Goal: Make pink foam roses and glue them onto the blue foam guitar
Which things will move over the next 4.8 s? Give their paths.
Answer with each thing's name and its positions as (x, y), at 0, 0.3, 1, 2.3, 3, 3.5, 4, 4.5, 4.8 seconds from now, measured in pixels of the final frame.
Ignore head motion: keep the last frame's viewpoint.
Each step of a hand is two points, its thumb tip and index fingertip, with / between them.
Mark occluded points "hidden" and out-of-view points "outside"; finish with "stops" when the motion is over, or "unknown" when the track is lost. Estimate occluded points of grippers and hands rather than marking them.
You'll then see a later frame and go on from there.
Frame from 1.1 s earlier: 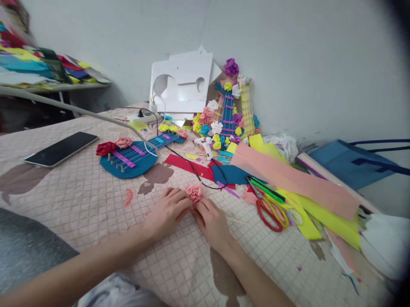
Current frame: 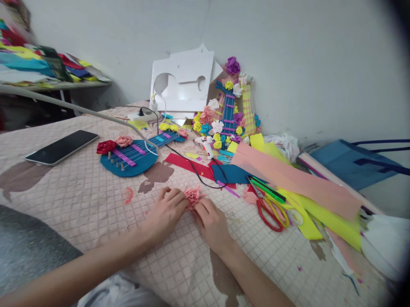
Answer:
pink foam rose: (193, 197) (193, 198) (192, 198) (189, 199) (185, 200) (181, 200) stops
thin wooden skewer: (227, 218) (227, 219) (227, 220) (212, 223) (243, 190) (240, 192) (236, 194) stops
white hot glue gun: (206, 143) (206, 143) (206, 143) (206, 143) (206, 143) (203, 142) (223, 151) (205, 203) (201, 207)
left hand: (188, 206)/(190, 208) (188, 206)/(189, 207) (187, 207)/(189, 210) (182, 205)/(187, 211) (175, 204)/(180, 210) (173, 203)/(176, 210) (173, 202)/(177, 208) stops
right hand: (195, 211)/(191, 211) (194, 211)/(191, 211) (193, 211)/(192, 212) (219, 228)/(217, 232) (244, 189)/(244, 187) (203, 151)/(207, 149) (221, 164)/(221, 165) (214, 219)/(215, 223) (212, 221)/(212, 224)

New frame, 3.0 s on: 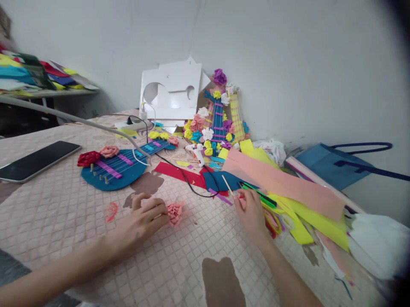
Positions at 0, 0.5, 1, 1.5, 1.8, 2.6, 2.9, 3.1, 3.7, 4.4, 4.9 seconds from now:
white hot glue gun: (195, 151) (194, 150) (210, 160) (193, 217) (190, 221) (187, 224) (187, 225) (188, 225) (191, 224) (197, 227) (199, 229)
left hand: (164, 218)/(169, 224) (161, 217)/(165, 224) (161, 216)/(166, 222) (162, 216)/(168, 218) (161, 217)/(167, 220) (160, 216)/(166, 221) (160, 216)/(167, 220) (160, 217)/(166, 221) (162, 215)/(166, 218) (165, 215)/(171, 216) (168, 215)/(168, 214)
right hand: (235, 197)/(236, 194) (194, 158)/(198, 156) (212, 172)/(212, 173) (205, 231)/(206, 236) (204, 234)/(203, 237) (203, 234)/(202, 237) (202, 235)/(203, 238) (204, 236)/(204, 239) (207, 236)/(202, 234) (207, 239)/(207, 242) (208, 241)/(208, 243)

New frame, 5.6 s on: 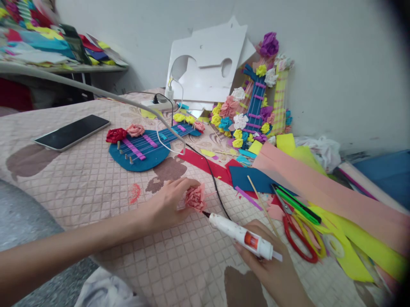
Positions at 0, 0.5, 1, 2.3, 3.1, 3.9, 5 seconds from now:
pink foam rose: (195, 198) (196, 197) (195, 195) (182, 185) (201, 197) (217, 204) (213, 202)
white hot glue gun: (240, 235) (235, 242) (239, 231) (222, 139) (226, 140) stops
left hand: (190, 204)/(200, 190) (193, 204)/(201, 188) (192, 203)/(200, 186) (177, 191)/(185, 175) (197, 202)/(210, 183) (216, 211)/(231, 190) (212, 209)/(226, 188)
right hand: (240, 240)/(240, 242) (236, 249)/(234, 249) (237, 237)/(240, 242) (221, 146)/(223, 144) (241, 184)/(239, 174) (224, 217)/(229, 195) (234, 207)/(232, 199)

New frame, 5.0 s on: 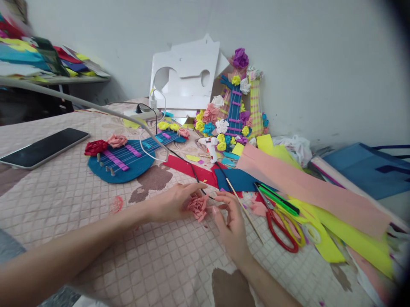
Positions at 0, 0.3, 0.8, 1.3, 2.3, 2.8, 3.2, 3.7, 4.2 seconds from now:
pink foam rose: (198, 206) (196, 206) (195, 205) (194, 206) (190, 196) (189, 196) (190, 197) (191, 198) (192, 203)
left hand: (197, 214)/(209, 191) (195, 213)/(207, 188) (194, 213)/(206, 192) (193, 213)/(205, 191) (186, 203)/(198, 182) (186, 203)/(198, 181) (187, 205)/(199, 183) (188, 206)/(200, 183) (189, 211)/(202, 188)
right hand: (217, 209)/(215, 201) (216, 212)/(210, 212) (204, 228)/(193, 219) (213, 222)/(206, 219) (220, 213)/(218, 222) (216, 216)/(213, 218) (217, 214)/(217, 224) (221, 211)/(221, 216) (217, 216)/(210, 214)

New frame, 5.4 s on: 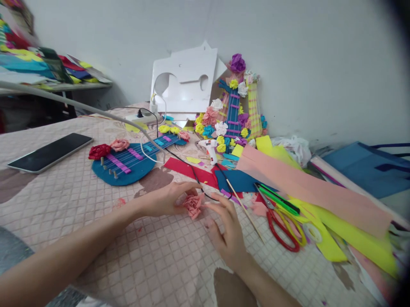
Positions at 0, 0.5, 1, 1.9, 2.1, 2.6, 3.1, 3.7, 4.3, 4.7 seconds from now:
thin wooden skewer: (245, 211) (245, 211) (245, 211) (245, 211) (245, 211) (245, 211) (241, 204) (217, 212) (211, 220) (207, 221)
left hand: (190, 211)/(203, 190) (190, 211)/(203, 192) (190, 211)/(202, 192) (188, 209)/(202, 196) (182, 200)/(202, 191) (193, 220)/(204, 191) (179, 212)/(204, 190) (180, 213)/(197, 185) (191, 222)/(195, 217) (191, 220)/(196, 220)
right hand: (212, 221)/(206, 206) (217, 211)/(212, 201) (219, 211)/(214, 202) (214, 213)/(210, 202) (212, 213)/(209, 211) (209, 216)/(208, 218) (240, 200)/(242, 202) (219, 214)/(210, 211) (207, 222)/(200, 219) (207, 222)/(199, 218)

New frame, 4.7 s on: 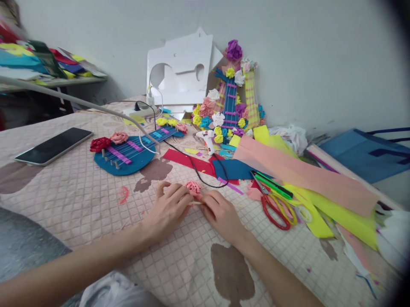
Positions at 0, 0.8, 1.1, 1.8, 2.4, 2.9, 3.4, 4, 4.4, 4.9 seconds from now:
right hand: (204, 205)/(197, 202) (203, 206)/(196, 202) (202, 206)/(196, 200) (201, 205)/(194, 203) (201, 205)/(194, 203) (195, 204)/(193, 204) stops

